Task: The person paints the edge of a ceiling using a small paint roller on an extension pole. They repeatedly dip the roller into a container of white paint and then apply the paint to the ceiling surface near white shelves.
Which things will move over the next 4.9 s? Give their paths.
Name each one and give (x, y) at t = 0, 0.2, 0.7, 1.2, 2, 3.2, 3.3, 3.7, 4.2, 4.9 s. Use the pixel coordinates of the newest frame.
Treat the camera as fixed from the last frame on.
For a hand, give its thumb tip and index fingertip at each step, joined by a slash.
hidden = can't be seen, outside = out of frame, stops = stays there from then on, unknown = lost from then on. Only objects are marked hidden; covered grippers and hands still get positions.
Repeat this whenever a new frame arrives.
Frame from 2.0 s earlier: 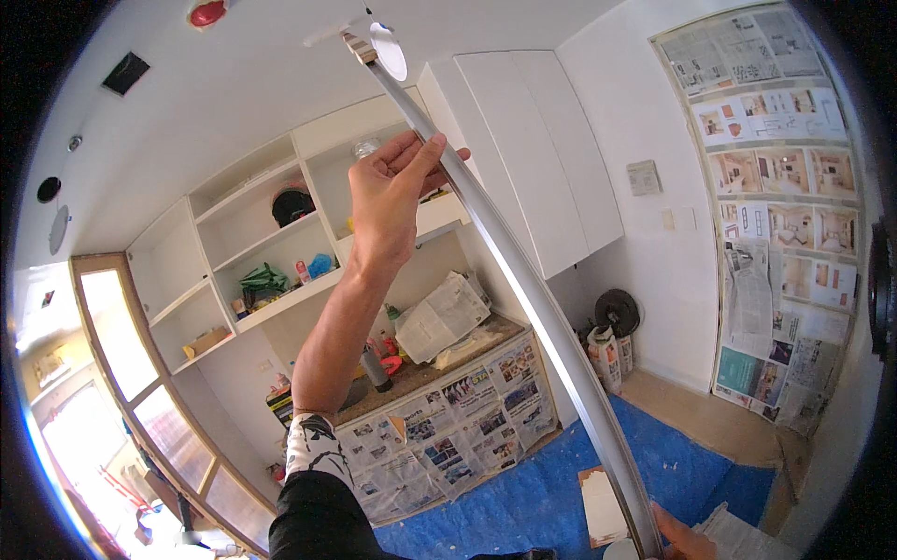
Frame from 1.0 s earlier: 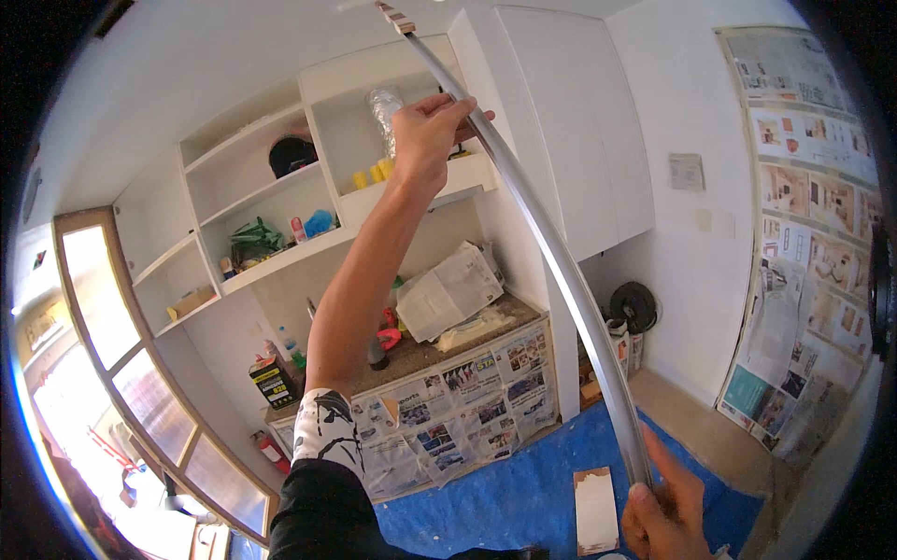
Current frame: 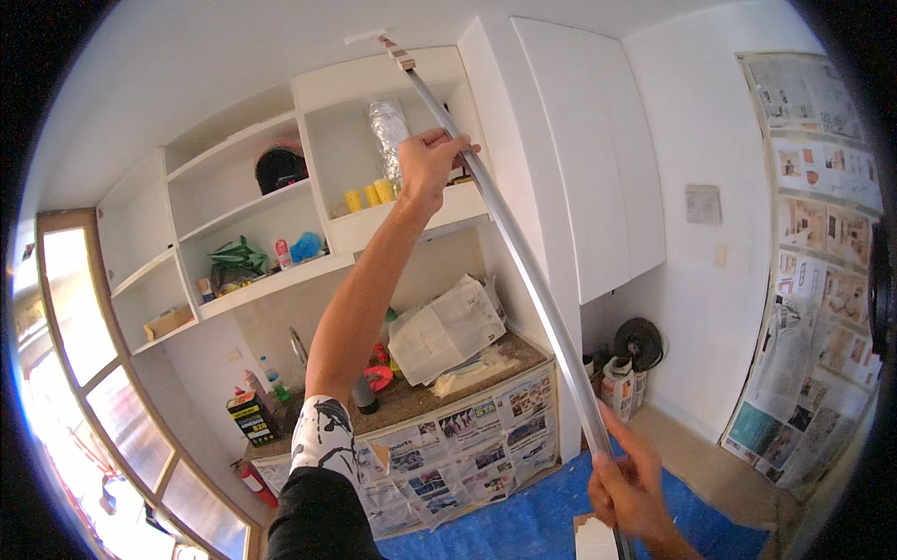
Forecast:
small paint roller on silver extension pole: (524, 259) (575, 285) hidden hidden (499, 291) hidden hidden hidden (485, 339) (453, 276)
left hand: (466, 139)/(462, 138) (492, 115)/(486, 114) unknown
right hand: (597, 462)/(601, 414) outside/(652, 520) unknown

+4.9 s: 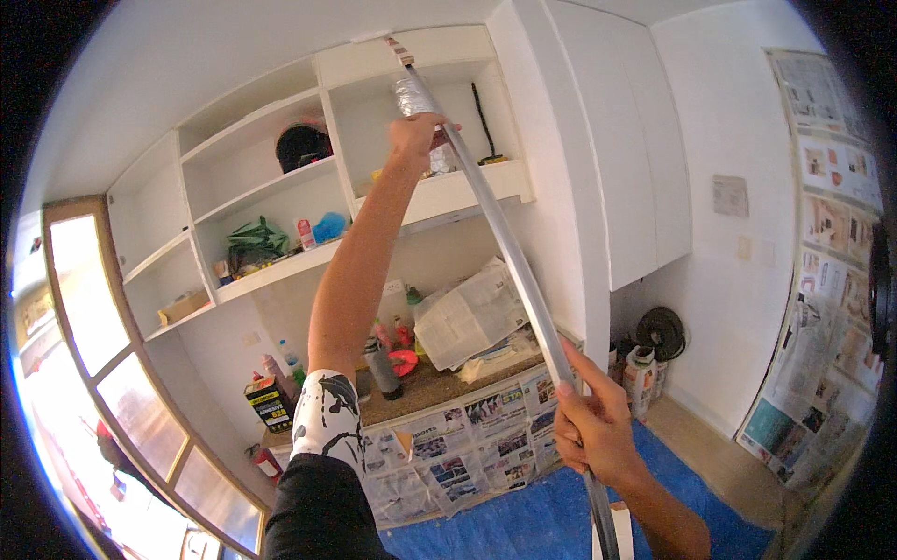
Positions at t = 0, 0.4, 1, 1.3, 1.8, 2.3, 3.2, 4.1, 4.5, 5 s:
small paint roller on silver extension pole: (513, 258) (547, 331) (379, 448) (337, 377) (306, 333) (305, 318) (246, 347) hidden hidden hidden
left hand: (442, 117)/(442, 117) (457, 138)/(458, 137) (330, 230)/(341, 209) (313, 201)/(323, 191) (295, 196)/(301, 187) (295, 190)/(301, 182) (240, 175)/(254, 162) unknown
right hand: (562, 394)/(563, 350) outside outside outside/(398, 528) (321, 503)/(341, 461) (313, 473)/(331, 434) outside unknown

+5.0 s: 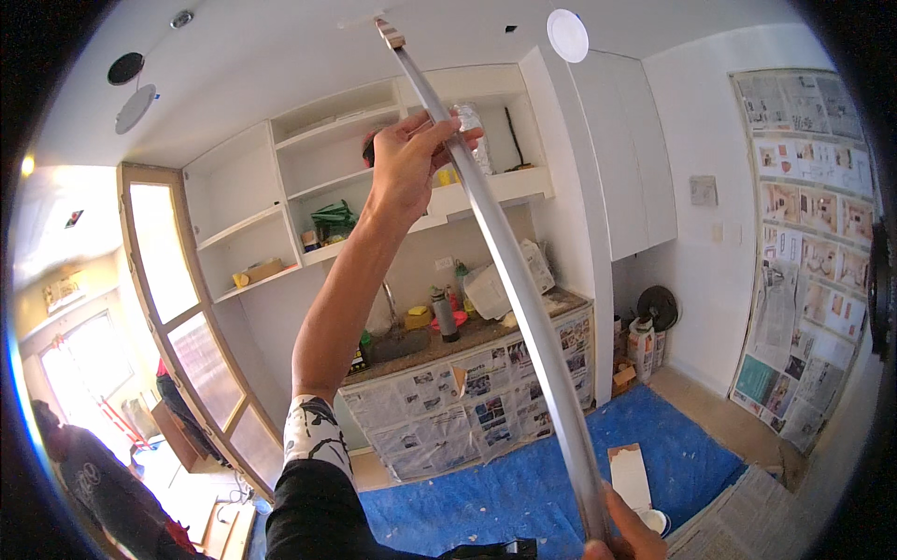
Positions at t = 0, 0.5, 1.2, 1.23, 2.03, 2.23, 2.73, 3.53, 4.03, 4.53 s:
small paint roller on silver extension pole: (510, 266) (530, 300) (558, 308) (557, 306) (561, 272) (538, 265) (510, 284) (463, 306) (438, 263) (433, 289)
left hand: (452, 124)/(454, 119) (466, 138)/(466, 130) (487, 133)/(487, 126) (485, 126)/(485, 120) (473, 95)/(481, 96) (467, 106)/(471, 107) (456, 148)/(459, 146) (413, 145)/(420, 139) (401, 138)/(405, 136) (384, 123)/(400, 121)
right hand: (590, 541)/(601, 485) outside/(621, 524) outside/(635, 533) outside/(637, 526) outside/(647, 521) (613, 553)/(627, 491) (591, 530)/(602, 473) outside/(574, 532) (505, 477)/(516, 423) outside/(550, 537)

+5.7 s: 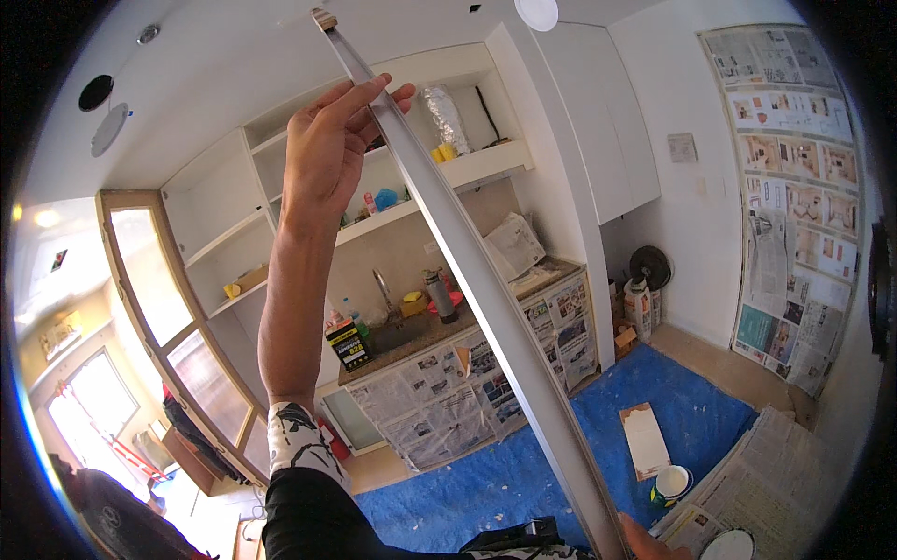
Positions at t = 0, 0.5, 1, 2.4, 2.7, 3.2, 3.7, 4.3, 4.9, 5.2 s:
small paint roller on silver extension pole: (465, 252) (434, 236) (414, 229) (447, 199) (479, 194) (521, 235) (570, 218) (508, 214) (455, 215) (443, 212)
left hand: (371, 84)/(388, 83) (373, 116)/(378, 115) (372, 141)/(373, 141) (404, 125)/(407, 125) (418, 104)/(421, 103) (448, 114)/(446, 114) (479, 91)/(477, 91) (436, 110)/(437, 112) (412, 144)/(411, 147) (407, 147)/(406, 148)
right hand: outside/(621, 512) (512, 413)/(517, 357) (442, 307)/(448, 282) (542, 370)/(546, 337) (613, 448)/(612, 404) (660, 530)/(648, 487) (692, 509)/(684, 464) (596, 361)/(590, 322) (488, 273)/(489, 257) (474, 265)/(476, 250)

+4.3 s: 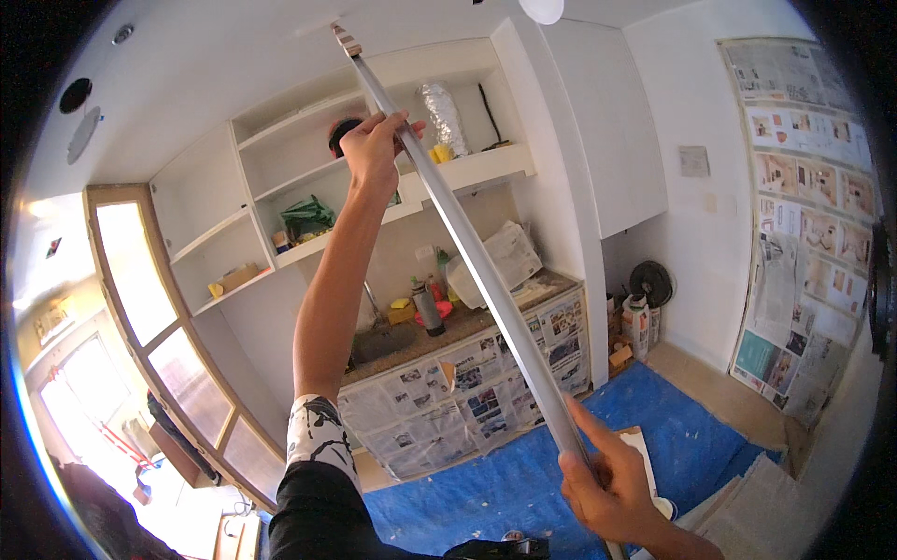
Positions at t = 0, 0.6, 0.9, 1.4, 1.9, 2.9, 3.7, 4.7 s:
small paint roller on silver extension pole: (476, 260) (434, 234) (423, 228) (423, 215) (495, 229) (614, 261) (499, 221) (467, 207)
left hand: (403, 114)/(406, 116) (394, 148)/(393, 151) (391, 150)/(389, 152) (394, 147)/(396, 144) (415, 103)/(427, 102) (499, 76)/(502, 79) (428, 117)/(432, 119) (421, 136)/(424, 138)
right hand: (567, 463)/(569, 407) (465, 306)/(469, 285) (451, 295)/(456, 275) (487, 353)/(490, 325) (619, 520)/(622, 469) outside/(692, 531) (561, 335)/(561, 303) (514, 299)/(515, 280)

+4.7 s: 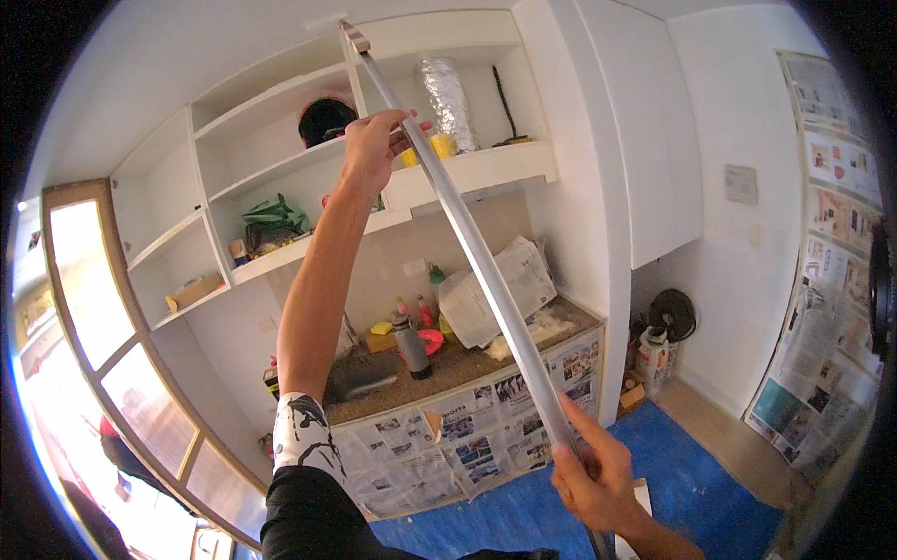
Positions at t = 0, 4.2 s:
small paint roller on silver extension pole: (479, 258) outside
left hand: (402, 111)/(409, 115) outside

